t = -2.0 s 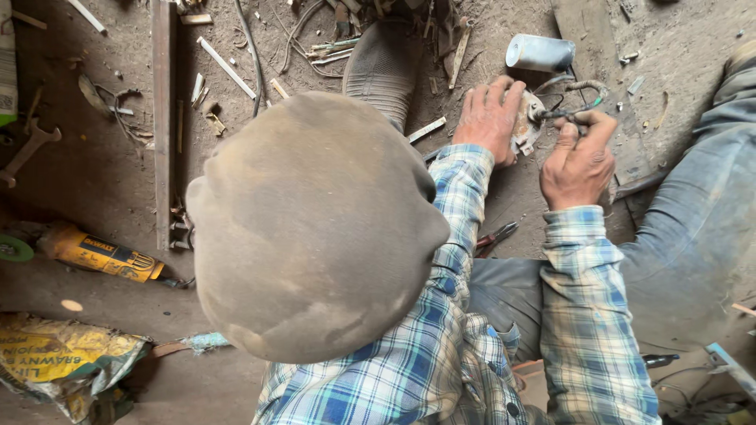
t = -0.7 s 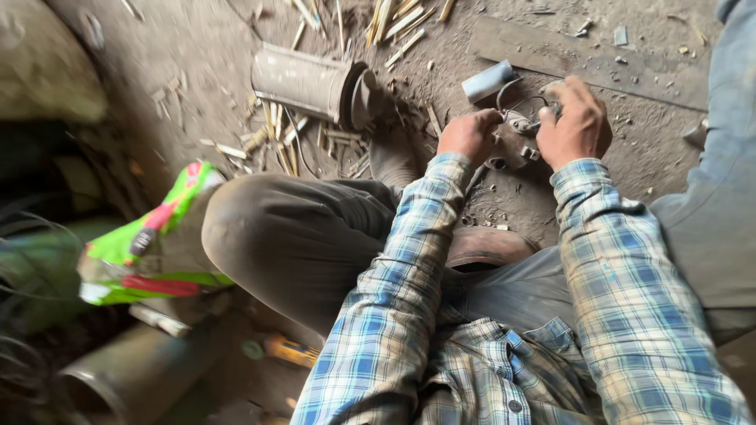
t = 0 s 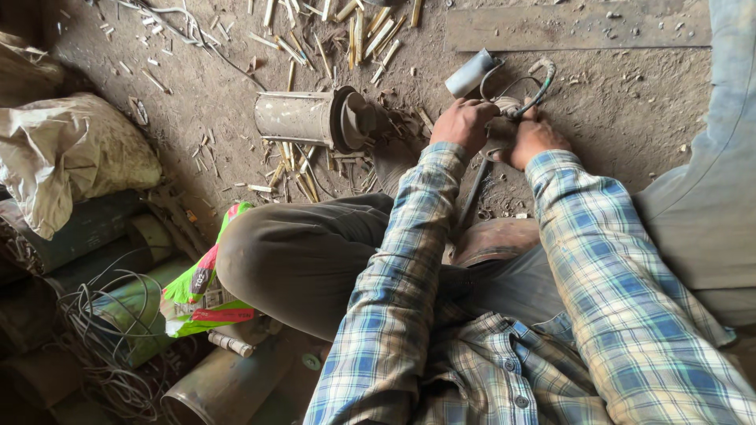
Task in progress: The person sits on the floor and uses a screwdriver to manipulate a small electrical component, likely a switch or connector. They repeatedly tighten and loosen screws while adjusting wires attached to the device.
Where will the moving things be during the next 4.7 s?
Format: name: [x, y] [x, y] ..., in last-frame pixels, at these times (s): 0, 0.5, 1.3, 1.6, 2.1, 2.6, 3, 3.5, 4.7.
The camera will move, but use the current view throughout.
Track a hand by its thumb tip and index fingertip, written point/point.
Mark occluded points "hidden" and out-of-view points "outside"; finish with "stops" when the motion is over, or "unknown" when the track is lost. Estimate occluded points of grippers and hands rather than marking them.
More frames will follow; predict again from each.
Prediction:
screwdriver with dark handle: hidden hidden hidden hidden hidden hidden hidden [536, 135] [565, 109]
left hand: [486, 120]/[502, 105] [487, 113]/[489, 114] [486, 133]/[489, 94] [480, 120]/[482, 94] [490, 133]/[479, 100] [509, 132]/[479, 97] [514, 126]/[490, 97] [511, 140]/[496, 129] [506, 131]/[473, 104]
right hand: [493, 157]/[534, 108] [491, 159]/[519, 121] [491, 155]/[544, 93] [487, 160]/[540, 93] [508, 132]/[537, 98] [513, 123]/[531, 96] [506, 129]/[523, 88] [531, 145]/[535, 126] [545, 112]/[550, 107]

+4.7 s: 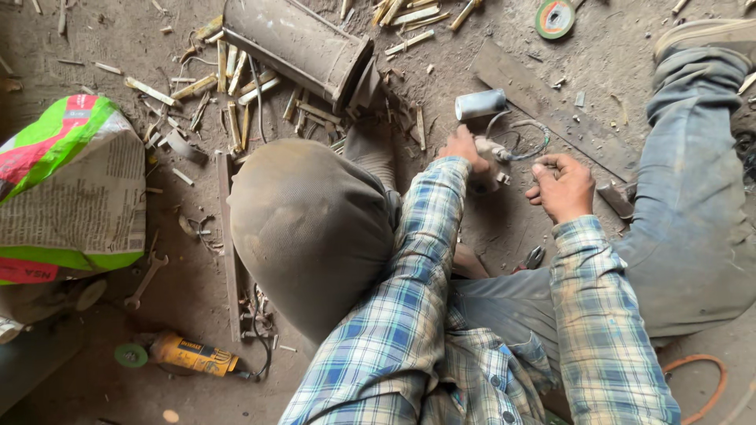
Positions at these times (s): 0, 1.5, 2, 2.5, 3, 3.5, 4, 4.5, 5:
screwdriver with dark handle: [549, 172] [514, 173] [517, 181] [515, 186] [512, 194] [523, 185] [547, 173] hidden hidden
left hand: [492, 167]/[466, 130] [493, 174]/[474, 139] [494, 181]/[481, 142] [492, 180]/[483, 142] [494, 189]/[491, 145] [495, 178]/[489, 136] [485, 176]/[482, 132] [490, 173]/[484, 131] [486, 166]/[474, 126]
right hand: [535, 168]/[536, 165] [517, 169]/[520, 174] [510, 184]/[510, 192] [509, 184]/[505, 191] [505, 198]/[516, 198] [525, 185]/[535, 189] [545, 167]/[548, 167] [516, 160]/[525, 145] [511, 152]/[516, 150]

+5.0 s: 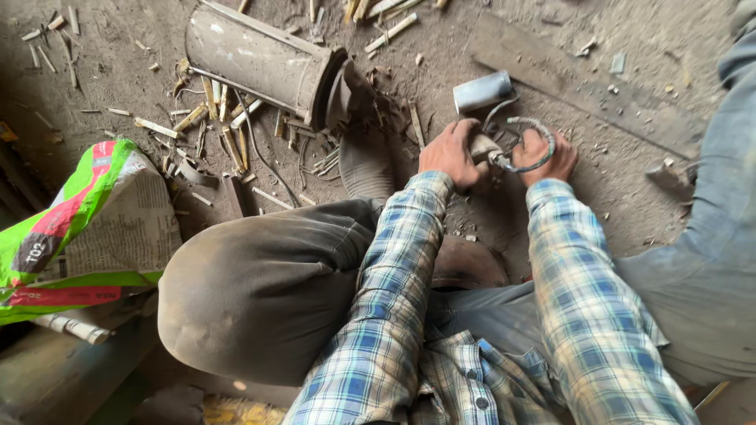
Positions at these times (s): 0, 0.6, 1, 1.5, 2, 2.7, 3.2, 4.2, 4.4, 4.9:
small metal electrical housing with attached wires: [483, 148] [491, 163] [491, 166] [492, 167] [493, 169] [491, 165] [493, 166] [493, 164] [497, 166] [499, 168]
screwdriver with dark handle: hidden [550, 185] [522, 184] [526, 183] [534, 186] [528, 187] [534, 182] [538, 172] stops
left hand: [487, 166]/[473, 120] [493, 184]/[476, 137] [492, 187]/[476, 138] [492, 189]/[476, 137] [490, 192]/[480, 145] [493, 186]/[479, 144] [494, 189]/[483, 144] [499, 186]/[483, 144] [499, 189]/[485, 145] [502, 192]/[489, 147]
right hand: [525, 140]/[531, 138] [549, 183]/[549, 179] [526, 183]/[528, 186] [531, 177]/[531, 182] [540, 172]/[541, 179] [534, 178]/[529, 178] [531, 181]/[530, 186] [546, 167]/[547, 167] [544, 173]/[545, 177] [542, 176]/[545, 183]

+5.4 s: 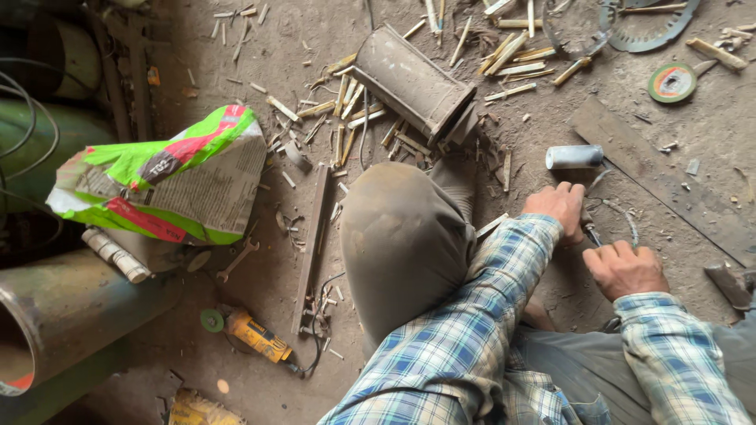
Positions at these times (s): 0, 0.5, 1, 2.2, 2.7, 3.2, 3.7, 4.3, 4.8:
right hand: [600, 257]/[601, 258] [603, 249]/[604, 252] [606, 256]/[608, 255] [593, 254]/[593, 258] [588, 249]/[589, 252] [600, 242]/[612, 246] [597, 251]/[599, 255] [606, 245]/[611, 251] [600, 242]/[605, 244]

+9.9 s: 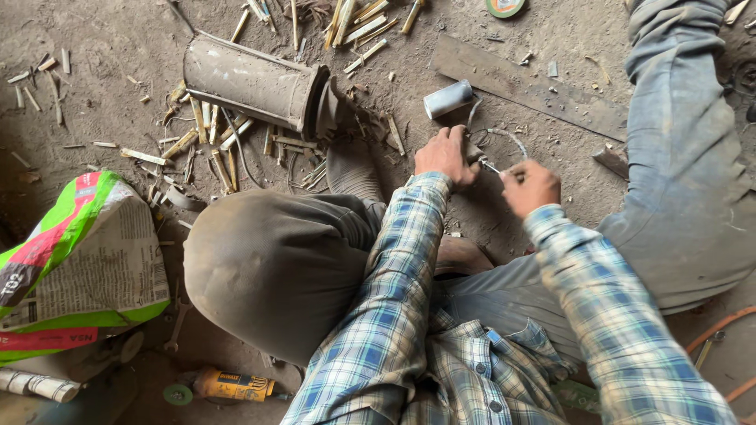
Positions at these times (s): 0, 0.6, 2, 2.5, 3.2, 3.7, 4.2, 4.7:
left hand: [475, 169]/[458, 126] [477, 163]/[456, 125] [485, 183]/[475, 124] [489, 183]/[475, 123] [482, 186]/[469, 127] [483, 185]/[470, 124] stops
right hand: [504, 173]/[508, 179] [506, 168]/[505, 175] [500, 167]/[499, 160] stops

